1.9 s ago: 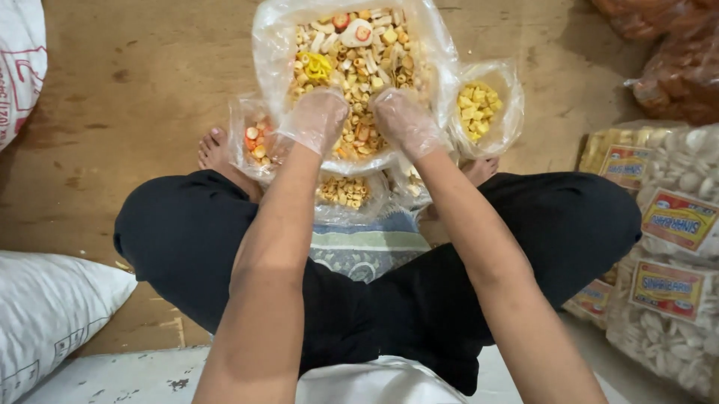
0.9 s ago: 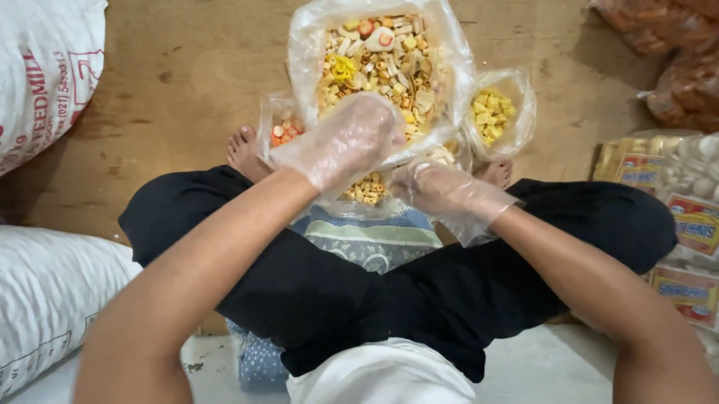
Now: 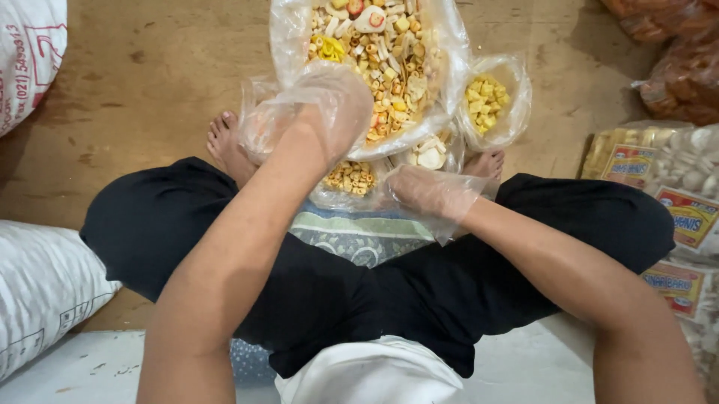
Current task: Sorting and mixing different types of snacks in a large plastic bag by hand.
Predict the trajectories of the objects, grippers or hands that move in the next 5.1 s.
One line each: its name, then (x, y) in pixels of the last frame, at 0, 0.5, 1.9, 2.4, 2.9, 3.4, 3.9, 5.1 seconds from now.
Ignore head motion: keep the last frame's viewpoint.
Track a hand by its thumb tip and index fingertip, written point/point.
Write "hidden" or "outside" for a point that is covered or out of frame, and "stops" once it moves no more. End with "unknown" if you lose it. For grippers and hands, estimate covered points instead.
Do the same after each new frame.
left hand: (330, 106)/(314, 112) (285, 120)/(292, 108) (348, 121)/(343, 135) (361, 152)/(356, 158) (336, 107)/(323, 117) (344, 103)/(344, 99) (341, 96)/(346, 83) (351, 110)/(349, 108)
right hand: (394, 199)/(381, 207) (393, 187)/(403, 200) (350, 178)/(333, 170) (354, 180)/(358, 194) (361, 185)/(392, 189) (408, 97)/(403, 86) (409, 90)/(409, 93) (405, 101)/(406, 104)

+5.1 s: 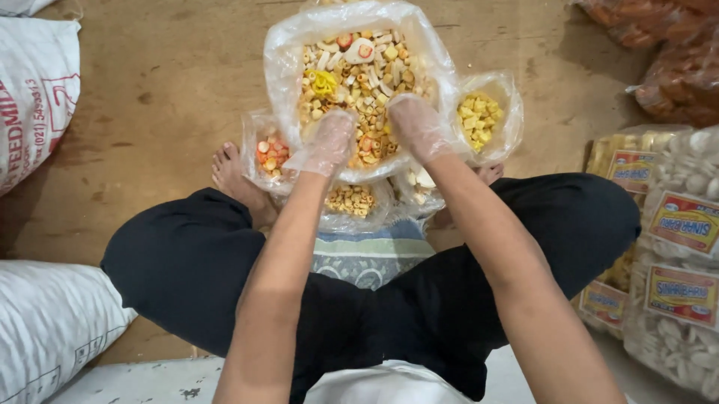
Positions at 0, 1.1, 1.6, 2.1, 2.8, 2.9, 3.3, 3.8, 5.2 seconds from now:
left hand: (351, 133)/(349, 132) (362, 176)/(360, 183) (371, 182)/(365, 177) (359, 147)/(358, 153) (366, 155)/(351, 154) (366, 168)/(351, 166) (375, 169)/(363, 176) (384, 149)/(384, 149) (357, 174)/(346, 160)
right hand: (403, 122)/(404, 124) (363, 193)/(374, 181) (376, 185)/(397, 188) (383, 203)/(404, 210) (372, 211)/(393, 211) (369, 198)/(394, 199) (386, 179)/(396, 174) (423, 150)/(390, 148) (379, 209)/(396, 207)

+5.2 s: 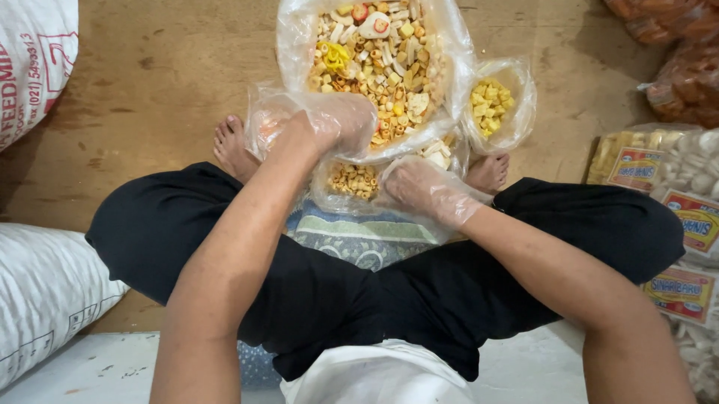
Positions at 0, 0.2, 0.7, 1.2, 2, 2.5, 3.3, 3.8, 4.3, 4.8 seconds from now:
left hand: (361, 156)/(351, 141) (372, 158)/(358, 143) (372, 150)/(361, 149) (327, 124)/(325, 136) (346, 98)/(353, 104) (367, 106)/(345, 41) (340, 112)/(336, 113) (346, 126)/(337, 124) (413, 84)/(411, 85) (340, 136)/(334, 129)
right hand: (382, 192)/(399, 192) (364, 180)/(400, 172) (375, 163)/(389, 173) (378, 194)/(396, 196) (379, 186)/(385, 191) (380, 170)/(381, 182) (396, 140)/(405, 144) (393, 128)/(393, 116) (423, 92)/(412, 90) (470, 175)/(464, 174)

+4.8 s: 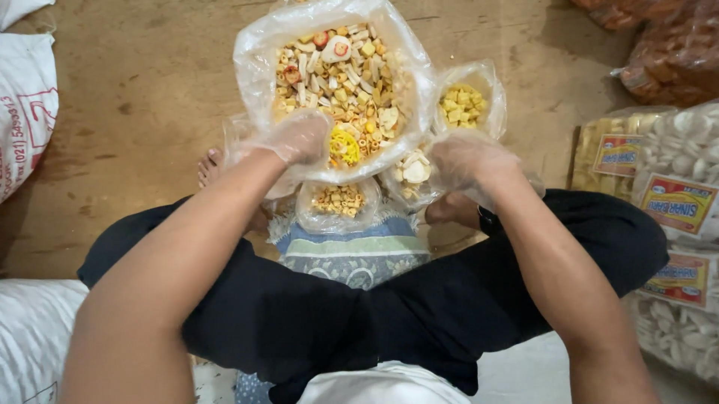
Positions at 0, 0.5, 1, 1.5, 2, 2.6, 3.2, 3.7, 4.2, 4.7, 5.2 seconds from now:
bright yellow curly cracker: (343, 146) (352, 143) (398, 105) (489, 108) (486, 109) stops
left hand: (319, 158)/(312, 152) (336, 150)/(331, 138) (375, 110)/(373, 107) (339, 109)/(343, 118) (343, 141)/(342, 144) (388, 138)/(378, 137) (354, 159)/(348, 159) (367, 131)/(365, 135) (368, 129)/(357, 138) (336, 150)/(333, 154) (377, 125)/(383, 129)
right hand: (445, 187)/(440, 185) (436, 146)/(434, 132) (417, 121)/(427, 73) (506, 116)/(533, 103) (446, 148)/(456, 137) (408, 150)/(420, 143) (440, 172)/(450, 167) (423, 154)/(435, 152) (453, 155)/(462, 165) (424, 156)/(434, 160) (410, 146)/(424, 156)

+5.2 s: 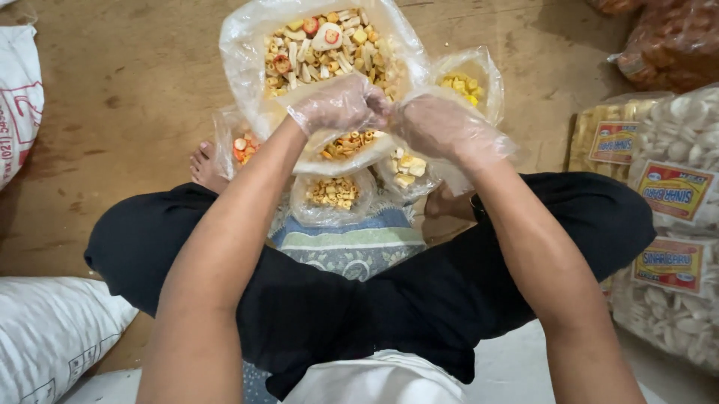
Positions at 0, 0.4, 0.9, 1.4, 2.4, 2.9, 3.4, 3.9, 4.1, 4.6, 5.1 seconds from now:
left hand: (369, 116)/(375, 120) (365, 127)/(369, 130) (372, 141)/(371, 140) (375, 143)/(366, 136) (370, 128)/(371, 141) (363, 129)/(362, 132) (363, 128)/(362, 130) (385, 112)/(391, 106) (388, 114)/(384, 110) (327, 131)/(325, 132) (317, 149)/(317, 155)
right hand: (403, 138)/(417, 147) (429, 166)/(440, 156) (428, 159)/(430, 157) (418, 204)/(417, 198) (431, 153)/(436, 156) (420, 149)/(426, 152) (423, 139)/(426, 148) (395, 131)/(415, 131) (394, 123)/(408, 135) (430, 162)/(442, 159) (419, 146)/(437, 145)

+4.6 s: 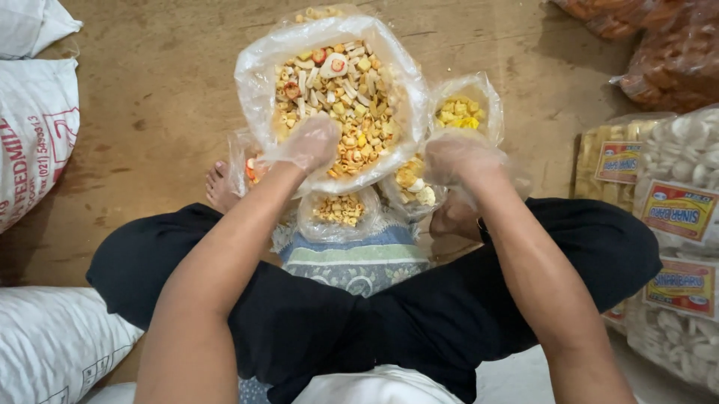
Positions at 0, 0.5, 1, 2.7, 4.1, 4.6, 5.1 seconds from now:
left hand: (333, 149)/(331, 150) (324, 166)/(324, 172) (333, 159)/(328, 162) (313, 136)/(319, 150) (322, 166)/(321, 173) (361, 146)/(348, 156) (388, 136)/(392, 112)
right hand: (429, 178)/(442, 175) (417, 162)/(435, 161) (440, 137)/(434, 115) (339, 185)/(348, 186) (363, 174)/(379, 169) (360, 148)/(342, 125) (467, 121)/(462, 119)

